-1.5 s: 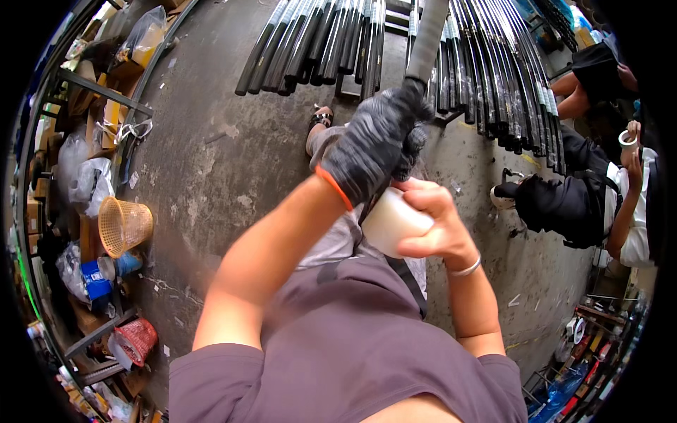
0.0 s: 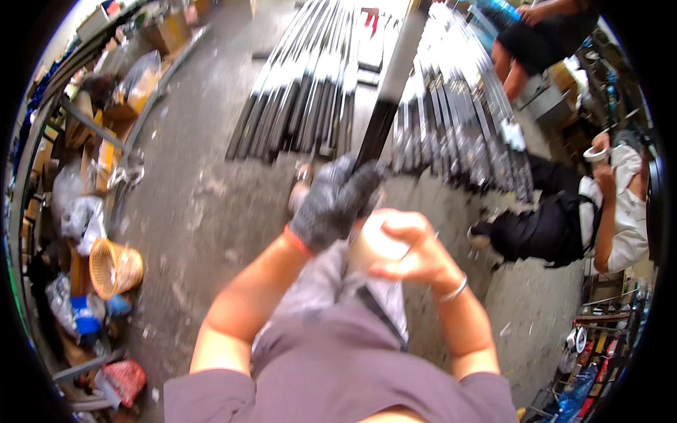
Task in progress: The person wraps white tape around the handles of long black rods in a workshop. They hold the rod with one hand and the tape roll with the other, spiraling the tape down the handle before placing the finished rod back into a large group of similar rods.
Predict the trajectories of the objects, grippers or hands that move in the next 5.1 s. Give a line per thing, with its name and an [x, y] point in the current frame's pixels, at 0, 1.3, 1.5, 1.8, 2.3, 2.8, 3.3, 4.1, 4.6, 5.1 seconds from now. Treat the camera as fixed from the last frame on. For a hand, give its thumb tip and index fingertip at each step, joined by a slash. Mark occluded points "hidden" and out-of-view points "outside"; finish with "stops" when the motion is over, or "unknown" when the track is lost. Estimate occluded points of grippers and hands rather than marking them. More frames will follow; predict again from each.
white translucent tape roll: [379, 241] [351, 242] [365, 211] [418, 240] [438, 242] [389, 203] [402, 219] [423, 244] [404, 248] [384, 266]
long black rod with white band: [400, 61] [374, 59] [355, 31] [379, 50] [382, 73] [380, 80] [382, 86] stops
long black rod with white band: hidden hidden hidden hidden [342, 79] [342, 79] [342, 79] [359, 128] [370, 147] [370, 147]
left hand: [380, 185]/[383, 175] [358, 167]/[356, 177] [339, 118]/[347, 136] [377, 118]/[362, 97] [386, 129]/[367, 104] [393, 138]/[371, 114] [325, 178]/[343, 186] [355, 241]/[362, 246] [358, 256]/[347, 227] [360, 242]/[364, 241]
right hand: [366, 269]/[364, 238] [336, 263]/[358, 246] [352, 243]/[374, 220] [414, 248]/[410, 237] [447, 245]/[426, 238] [382, 214]/[388, 203] [401, 224]/[394, 217] [429, 252]/[408, 237] [418, 286]/[408, 244] [401, 289]/[394, 269]

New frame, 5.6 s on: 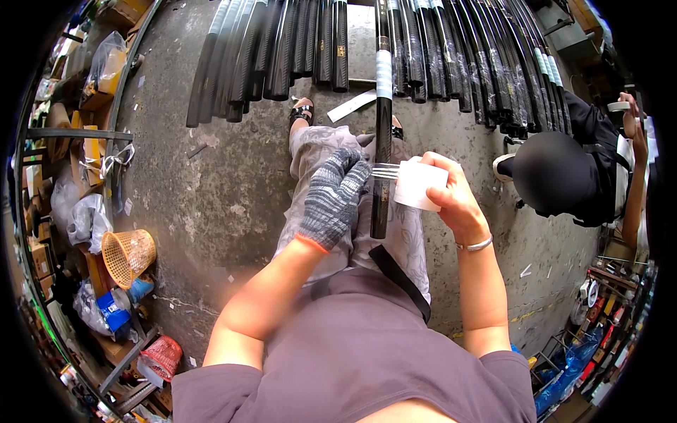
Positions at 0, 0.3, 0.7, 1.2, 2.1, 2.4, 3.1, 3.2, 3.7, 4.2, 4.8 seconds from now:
white translucent tape roll: [420, 186] [417, 183] [404, 188] [387, 196] [374, 188] [373, 202] [356, 239] [361, 254] [360, 267] [365, 239] [372, 263]
long black rod with white band: [384, 74] [384, 74] [374, 70] [349, 68] [350, 68] [356, 90] [330, 67] [332, 64] [312, 87] [338, 80] [339, 58]
left hand: [366, 165]/[368, 166] [367, 164]/[369, 169] [358, 178]/[358, 173] [356, 211]/[351, 182] [327, 197]/[354, 223] [353, 142]/[352, 131] [350, 110]/[352, 126] [335, 106]/[355, 129] [316, 111]/[355, 141] [363, 126]/[367, 134] [323, 131]/[362, 158]
right hand: [427, 192]/[416, 180] [426, 187]/[415, 179] [413, 194]/[401, 183] [396, 213]/[373, 186] [391, 195]/[343, 180] [366, 208]/[352, 196] [353, 266]/[363, 237] [359, 288]/[361, 251] [359, 301]/[366, 264] [343, 262]/[366, 242] [374, 287]/[369, 258]

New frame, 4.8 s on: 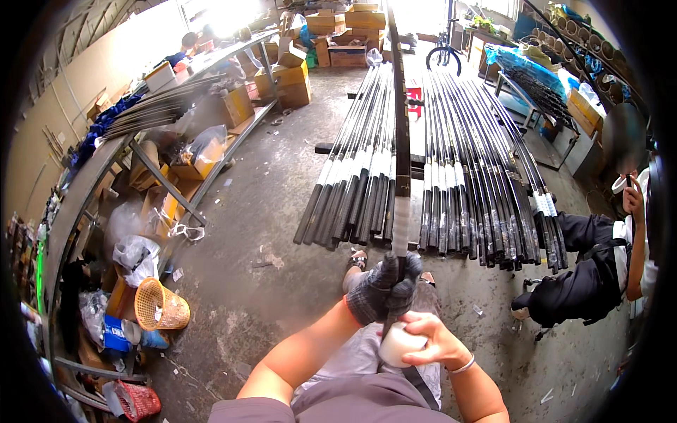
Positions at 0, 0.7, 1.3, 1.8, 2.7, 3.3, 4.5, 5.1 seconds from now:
white translucent tape roll: [402, 346] [409, 339] [399, 337] [408, 339] [413, 328] [417, 328] [419, 316] [422, 289]
long black rod with white band: [401, 225] [413, 211] [413, 211] [421, 210] [436, 208] [422, 212] [453, 177] [437, 136]
left hand: [390, 259]/[406, 275] [409, 239]/[425, 260] [420, 255]/[417, 265] [396, 239]/[435, 258] [415, 269]/[424, 273] [413, 254]/[421, 266] [421, 269]/[427, 269] [402, 234]/[412, 243]
right hand: [401, 360]/[400, 345] [425, 350]/[393, 327] [394, 355]/[389, 330] [412, 356]/[399, 336] [403, 345]/[415, 327] [408, 344]/[421, 326] [409, 333]/[428, 321] [417, 304]/[425, 290]

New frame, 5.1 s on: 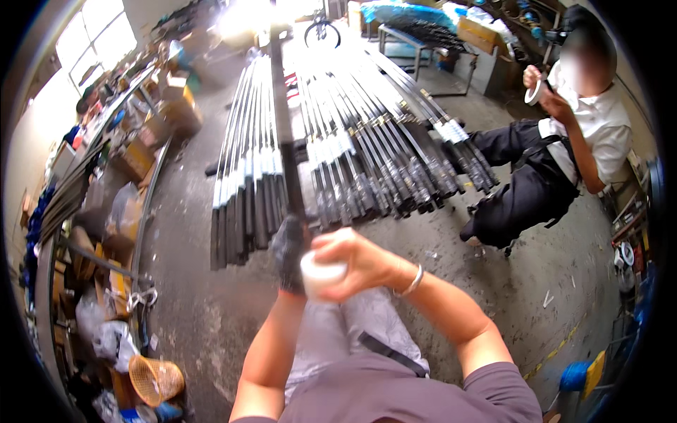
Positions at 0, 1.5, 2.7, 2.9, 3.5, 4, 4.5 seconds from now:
white translucent tape roll: [323, 275] [395, 286] [383, 295] [386, 295] [362, 285] [334, 292] [338, 293]
long black rod with white band: [284, 122] [310, 155] [302, 177] stops
long black rod with white band: [285, 164] [285, 164] [281, 167] [283, 167] [295, 212] stops
left hand: [291, 228]/[304, 232] [334, 189]/[321, 183] [299, 229]/[310, 235] [303, 226]/[314, 231] [322, 305]/[302, 290] [348, 311]/[324, 276] [320, 290]/[319, 285]
right hand: [324, 292]/[327, 274] [389, 294]/[398, 287] [378, 301]/[393, 295] [380, 301]/[394, 295] [365, 301]/[357, 285] [351, 317]/[342, 297] [348, 306]/[342, 298]

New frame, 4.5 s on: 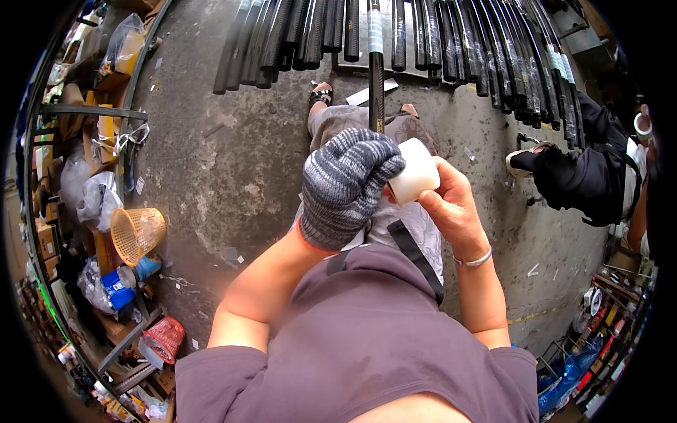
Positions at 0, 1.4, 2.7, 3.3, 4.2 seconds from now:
white translucent tape roll: [413, 171] [406, 187] [421, 128] [410, 134] [400, 150]
long black rod with white band: [376, 32] [376, 32] [376, 32] [376, 32] [356, 28]
left hand: [389, 157]/[390, 149] [374, 171]/[377, 169] [367, 119]/[366, 117] [366, 126]/[370, 120] [372, 166]/[366, 148]
right hand: [420, 196]/[408, 178] [420, 210]/[404, 181] [429, 122]/[414, 123] [414, 128]/[403, 128] [396, 152]/[391, 147]

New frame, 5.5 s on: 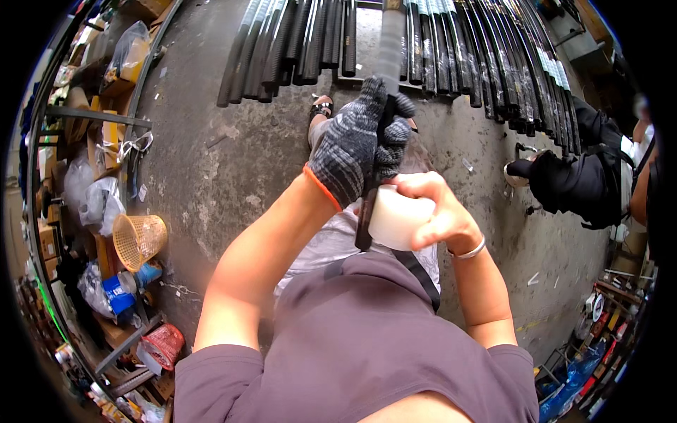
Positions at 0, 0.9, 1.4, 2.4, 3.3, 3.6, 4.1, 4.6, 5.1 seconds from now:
white translucent tape roll: [400, 219] [402, 235] [374, 220] [358, 244] [373, 233] [378, 235] [381, 211] [390, 205] [376, 210]
long black rod with white band: [390, 51] [392, 18] [358, 28] [332, 35] [343, 14] outside outside outside outside
left hand: [366, 80]/[408, 110] [379, 60]/[412, 103] [359, 107]/[380, 115] [318, 113]/[349, 137] [366, 121]/[371, 124] [351, 94]/[391, 123] [384, 99]/[376, 104] [382, 111]/[382, 109] [347, 126]/[363, 136]
right hand: [399, 244]/[380, 208] [390, 266]/[387, 225] [361, 258]/[376, 227] [357, 281]/[362, 246] [364, 262]/[380, 233] [379, 269]/[400, 222] [371, 242]/[387, 206] [378, 237]/[392, 206] [361, 244]/[381, 214]

